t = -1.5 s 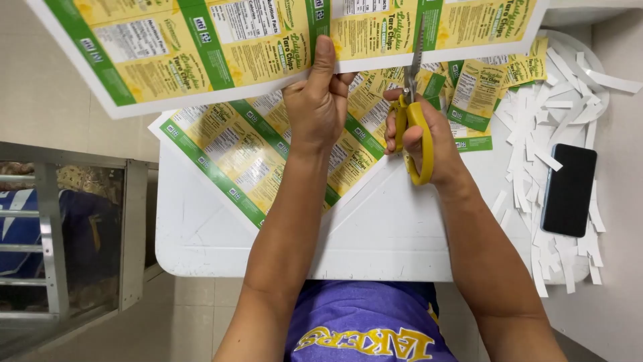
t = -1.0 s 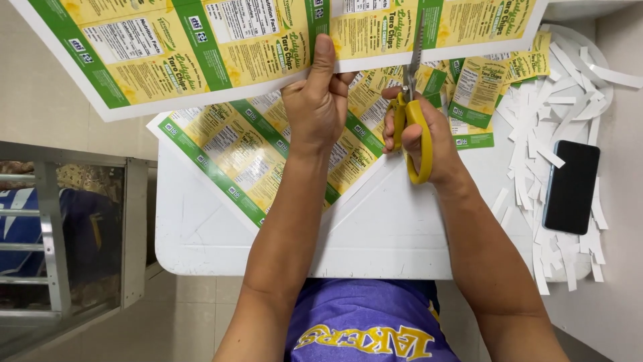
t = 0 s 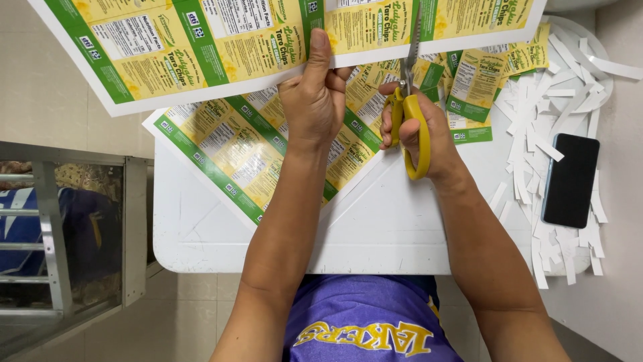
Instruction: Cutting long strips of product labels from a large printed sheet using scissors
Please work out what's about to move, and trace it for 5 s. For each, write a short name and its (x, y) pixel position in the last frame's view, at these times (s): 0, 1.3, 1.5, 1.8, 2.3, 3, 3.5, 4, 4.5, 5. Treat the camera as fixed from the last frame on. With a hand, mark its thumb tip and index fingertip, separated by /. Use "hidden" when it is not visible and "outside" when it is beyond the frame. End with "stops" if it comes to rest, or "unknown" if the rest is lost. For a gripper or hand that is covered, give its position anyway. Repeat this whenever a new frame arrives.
yellow-handled scissors: (409, 101) (408, 99) (408, 99) (408, 99) (415, 100) (430, 101) (431, 99) (434, 98) (441, 85) (437, 91)
large printed sheet of yellow and green labels: (286, 33) (292, 32) (293, 32) (291, 31) (306, 29) (301, 29) (303, 29) (305, 21) outside outside
left hand: (321, 39)/(334, 51) (323, 40)/(336, 48) (322, 41)/(335, 57) (323, 41)/(338, 43) (329, 43)/(338, 39) (351, 58)/(351, 48) (350, 59)/(348, 42) (345, 63)/(345, 50) (337, 66)/(341, 52) (345, 61)/(345, 43)
right hand: (411, 129)/(380, 92) (398, 126)/(385, 100) (399, 126)/(386, 101) (396, 125)/(387, 103) (412, 129)/(387, 103) (426, 122)/(401, 97) (419, 122)/(402, 96) (429, 118)/(403, 100) (429, 108)/(402, 113) (419, 110)/(409, 113)

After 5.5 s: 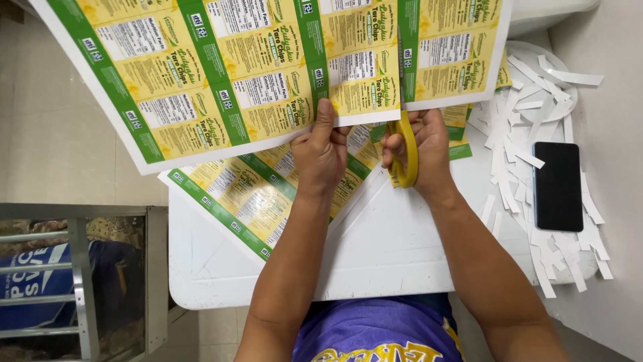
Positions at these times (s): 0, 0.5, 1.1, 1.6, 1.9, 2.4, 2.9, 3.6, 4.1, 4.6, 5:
yellow-handled scissors: (404, 117) (400, 112) (415, 110) (419, 106) (419, 104) (418, 103) (417, 102) (429, 102) (443, 172) (425, 170) (426, 172)
large printed sheet of yellow and green labels: (281, 56) (280, 58) (284, 62) (287, 62) (287, 62) (287, 62) (286, 63) (291, 56) (301, 77) (308, 102) (304, 89)
left hand: (326, 106)/(322, 90) (322, 106)/(318, 92) (331, 110)/(329, 96) (334, 106)/(334, 93) (335, 105)/(335, 91) (334, 105)/(333, 94) (334, 105)/(334, 92) (334, 104)/(340, 97) (320, 166)/(334, 150) (187, 147)/(157, 117) (197, 143)/(181, 128)
right hand: (388, 138)/(402, 121) (388, 137)/(401, 102) (402, 137)/(389, 110) (410, 135)/(390, 113) (408, 134)/(392, 115) (406, 132)/(392, 114) (404, 131)/(392, 112) (414, 139)/(403, 115) (419, 155)/(426, 119) (394, 162)/(401, 129) (417, 131)/(409, 123)

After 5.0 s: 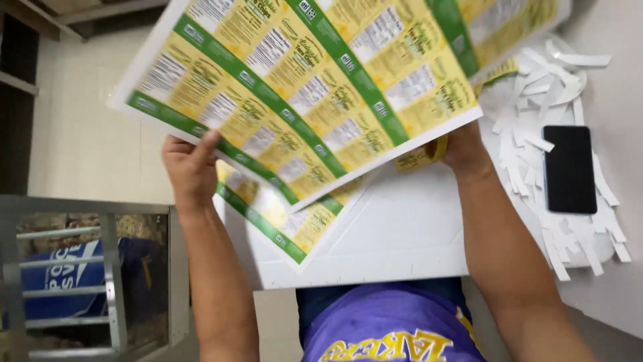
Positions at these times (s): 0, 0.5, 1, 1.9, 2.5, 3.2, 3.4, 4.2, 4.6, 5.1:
yellow-handled scissors: (436, 149) (471, 137) (450, 212) (439, 236) (445, 219) (443, 179) stops
large printed sheet of yellow and green labels: (316, 75) (357, 30) (355, 106) (317, 134) (315, 140) (316, 140) (313, 137) (318, 143) stops
left hand: (217, 129)/(203, 115) (234, 84)/(178, 33) (246, 134)/(228, 113) (217, 142)/(209, 115) (202, 141)/(191, 108) (211, 149)/(205, 116) (206, 146)/(198, 112) (211, 151)/(203, 116) stops
right hand: (426, 108)/(419, 102) (449, 120)/(450, 104) (433, 194)/(429, 178) (421, 226)/(425, 189) (457, 259)/(416, 200) (447, 206)/(418, 166) (446, 203)/(414, 168) (427, 194)/(429, 164) (423, 197)/(430, 163) (418, 203)/(429, 163)

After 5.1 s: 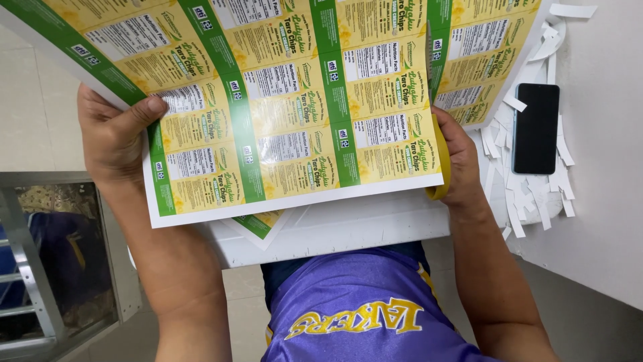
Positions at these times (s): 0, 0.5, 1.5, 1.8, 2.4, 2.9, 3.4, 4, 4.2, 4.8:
yellow-handled scissors: (436, 119) (437, 119) (437, 110) (436, 102) (434, 103) (432, 109) (431, 77) (430, 80) (430, 79) (432, 47)
large printed sheet of yellow and green labels: (293, 84) (292, 84) (291, 79) (288, 78) (288, 78) (285, 76) (281, 74) stops
left hand: (165, 101)/(144, 54) (166, 101)/(148, 56) (161, 102)/(149, 59) (160, 104)/(147, 63) (159, 103)/(147, 62) (156, 105)/(143, 61) (153, 110)/(141, 65) (155, 109)/(141, 64) (155, 108)/(142, 65) (155, 116)/(141, 68)
right hand: (408, 150)/(420, 105) (405, 157)/(419, 105) (413, 121)/(410, 93) (413, 114)/(409, 87) (404, 121)/(409, 83) (400, 113)/(403, 82) (413, 73)/(401, 58) (401, 89)/(400, 54) (398, 94)/(399, 56) (417, 25)/(409, 42)

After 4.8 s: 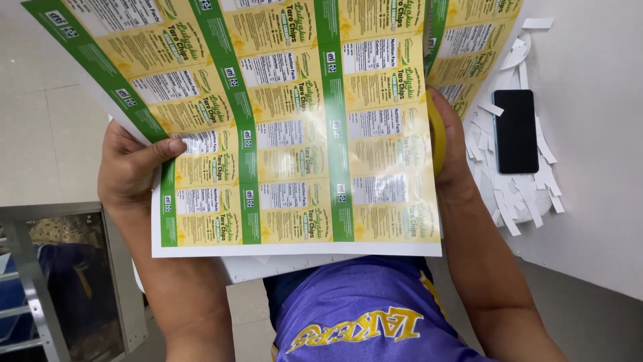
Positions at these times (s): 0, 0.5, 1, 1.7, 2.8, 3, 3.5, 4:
yellow-handled scissors: (433, 111) (430, 109) (430, 112) (430, 102) (428, 99) (429, 78) (429, 67) (446, 107)
large printed sheet of yellow and green labels: (296, 116) (293, 114) (293, 115) (289, 115) (285, 115) (280, 116) (281, 115) (301, 129)
left hand: (182, 144)/(178, 103) (181, 144)/(176, 104) (181, 144)/(176, 104) (179, 148)/(174, 105) (180, 147)/(175, 105) (179, 151)/(174, 108) (179, 152)/(176, 109) (207, 150)/(211, 109)
right hand: (420, 92)/(413, 105) (411, 103)/(402, 97) (408, 107)/(401, 89) (414, 78)/(409, 92) (415, 76)/(415, 96) (412, 58)/(415, 81) (412, 46)/(402, 60) (426, 89)/(420, 99)

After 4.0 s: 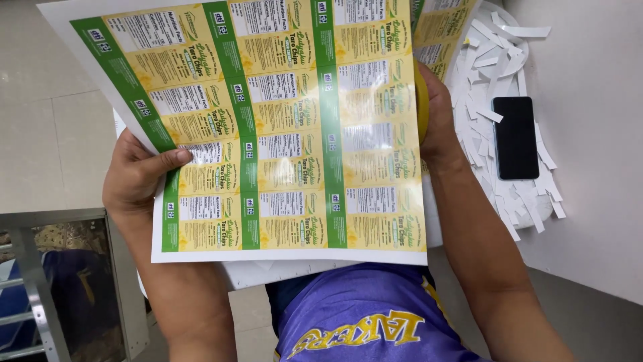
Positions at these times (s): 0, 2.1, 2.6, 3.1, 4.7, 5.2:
yellow-handled scissors: (420, 88) (411, 167) (381, 195) (385, 197) (375, 170) (375, 170)
large printed sheet of yellow and green labels: (281, 125) (232, 131) (267, 120) (303, 109) (306, 113) (308, 112)
left hand: (188, 156)/(186, 114) (130, 120)/(131, 140) unknown
right hand: (399, 73)/(395, 83) (435, 192)/(385, 168) (386, 226)/(358, 187) (393, 234)/(364, 189) (373, 196)/(353, 170) (373, 197)/(355, 172)

